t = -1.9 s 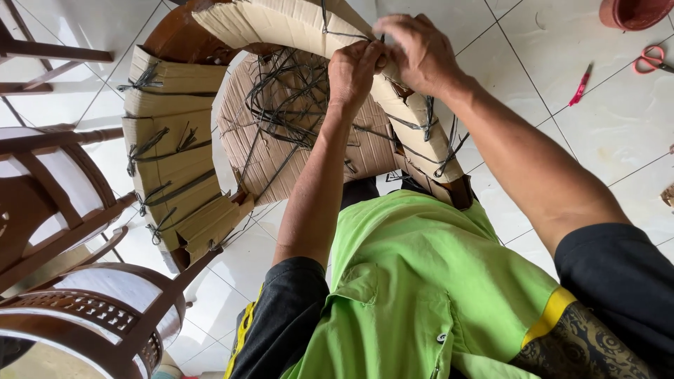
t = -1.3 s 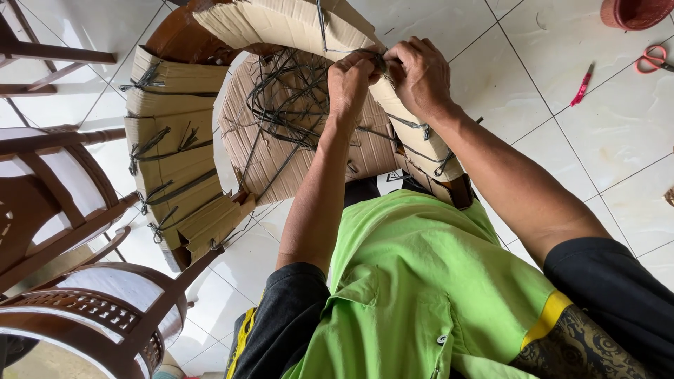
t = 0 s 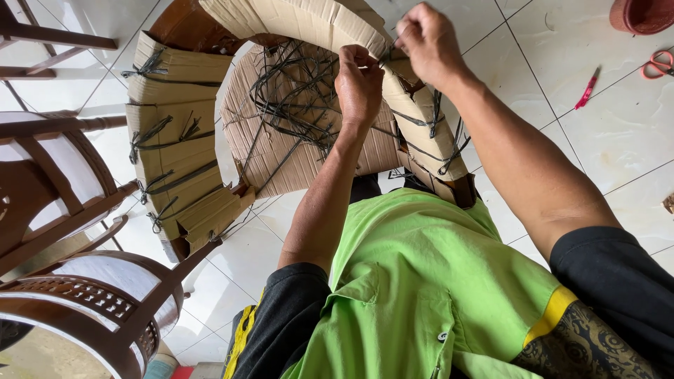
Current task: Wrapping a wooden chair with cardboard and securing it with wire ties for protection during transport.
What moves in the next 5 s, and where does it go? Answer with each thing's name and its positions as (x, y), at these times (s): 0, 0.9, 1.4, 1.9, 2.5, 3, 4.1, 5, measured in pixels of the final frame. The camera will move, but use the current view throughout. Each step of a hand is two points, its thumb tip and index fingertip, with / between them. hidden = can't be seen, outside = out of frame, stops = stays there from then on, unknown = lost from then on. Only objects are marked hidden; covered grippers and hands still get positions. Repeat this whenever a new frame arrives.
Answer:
cardboard-wrapped wooden chair: (298, 116) (298, 116) (298, 124) (307, 120) (323, 134) stops
black plastic tie string: (385, 57) (382, 65) (370, 65) stops
left hand: (373, 70)/(367, 58) (332, 152)/(327, 142) (214, 202)/(185, 201) (187, 209)/(171, 215) (236, 248)/(227, 259) (236, 248)/(227, 258) (237, 249)/(223, 254) (215, 248)/(183, 249)
right hand: (400, 23)/(401, 32) (422, 50)/(424, 49) (416, 89)/(425, 76) (417, 81)/(434, 73) (417, 63)/(420, 42) (420, 61)/(421, 41) (429, 56)/(431, 39) (420, 73)/(426, 34)

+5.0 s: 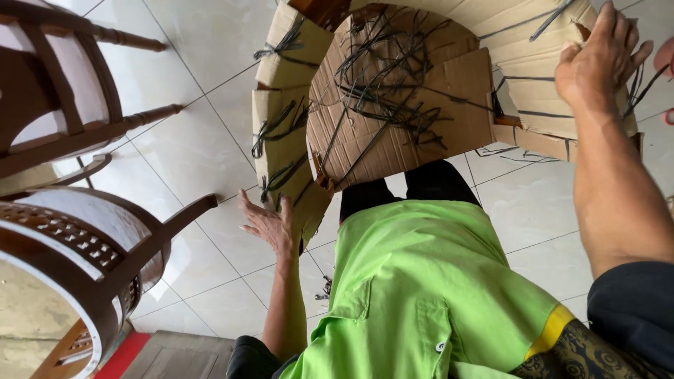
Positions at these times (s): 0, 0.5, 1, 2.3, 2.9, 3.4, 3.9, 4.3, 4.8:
cardboard-wrapped wooden chair: (398, 100) (395, 90) (389, 89) (395, 101) stops
black plastic tie string: hidden hidden (371, 46) (397, 53) (452, 26) outside outside outside outside
left hand: (285, 198)/(240, 192) (291, 47)/(261, 47) (288, 46)/(260, 46) (385, 76)/(385, 85) (342, 94)/(332, 115) (412, 47)/(403, 23) outside outside outside
right hand: (576, 48)/(611, 4) (395, 39)/(378, 35) (380, 37)/(375, 38) (411, 69)/(416, 3) outside unknown

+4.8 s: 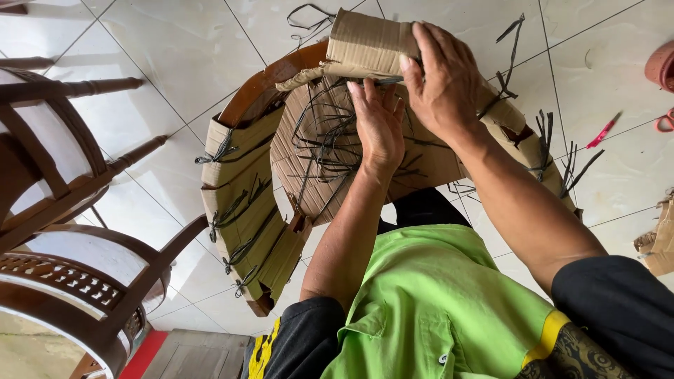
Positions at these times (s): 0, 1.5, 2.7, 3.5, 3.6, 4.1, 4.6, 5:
black plastic tie string: (390, 80) (410, 104) (414, 100) (405, 46) (407, 41) (409, 28) (407, 40) (417, 31)
left hand: (347, 87)/(365, 76) (345, 70)/(360, 57) (371, 20)/(379, 3) (366, 103)/(366, 101) (394, 96)/(375, 72) (395, 64)/(395, 60) (358, 67)/(380, 67) (416, 35)/outside
right hand: (408, 56)/(418, 24) (402, 20)/(390, 56) (367, 42)/(377, 51) outside outside (414, 10)/(422, 10) (439, 4)/(445, 5) (436, 18)/(436, 20)

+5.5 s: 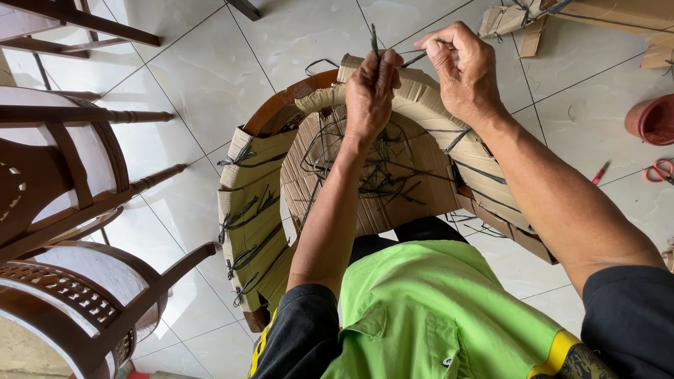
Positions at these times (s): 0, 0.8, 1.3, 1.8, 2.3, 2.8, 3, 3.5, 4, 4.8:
black plastic tie string: (405, 63) (391, 70) (397, 87) (393, 97) (407, 104) (409, 103) (404, 98) (397, 94) (406, 72) (417, 75)
left hand: (390, 58)/(404, 65) (355, 66)/(374, 67) (383, 48)/(406, 52) (341, 108)/(363, 112) (370, 123)/(362, 112) (376, 124)/(378, 136) (379, 140)/(382, 154) (382, 101)/(386, 111) (414, 61)/(418, 77) (389, 79)/(396, 85)
right hand: (430, 42)/(425, 48) (427, 46)/(420, 51) (393, 87)/(398, 95) (418, 63)/(416, 74) (422, 70)/(421, 82) (419, 74)/(415, 87) (417, 70)/(414, 85) (400, 81)/(397, 89) (398, 79)/(401, 97) (438, 57)/(433, 55)

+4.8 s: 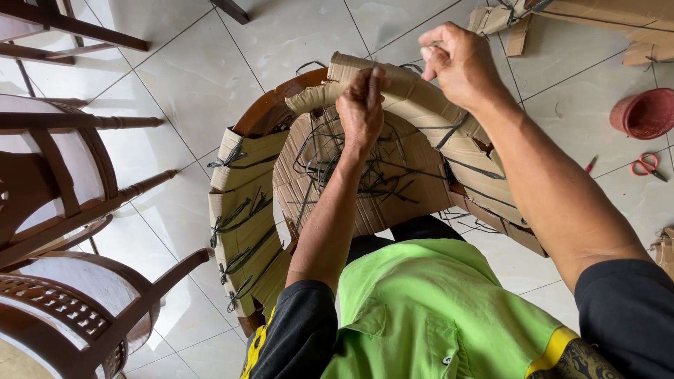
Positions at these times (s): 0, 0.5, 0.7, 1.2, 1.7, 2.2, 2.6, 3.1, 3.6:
black plastic tie string: (405, 67) (406, 70) (410, 67) (404, 70) (396, 70) (400, 79) (401, 79) (397, 77) (398, 88)
left hand: (378, 72)/(384, 78) (394, 66)/(397, 70) (394, 67)/(397, 71) (400, 79)/(405, 83) (407, 74)/(410, 81) (391, 66)/(394, 85) (392, 64)/(396, 90) (391, 64)/(399, 89) (383, 63)/(384, 69)
right hand: (425, 49)/(420, 48) (440, 51)/(436, 61) (456, 40)/(450, 44) (406, 69)/(402, 73) (407, 77)/(397, 61) (404, 85)/(402, 69) (401, 83)/(409, 80) (401, 86)/(398, 63) (428, 82)/(410, 88)

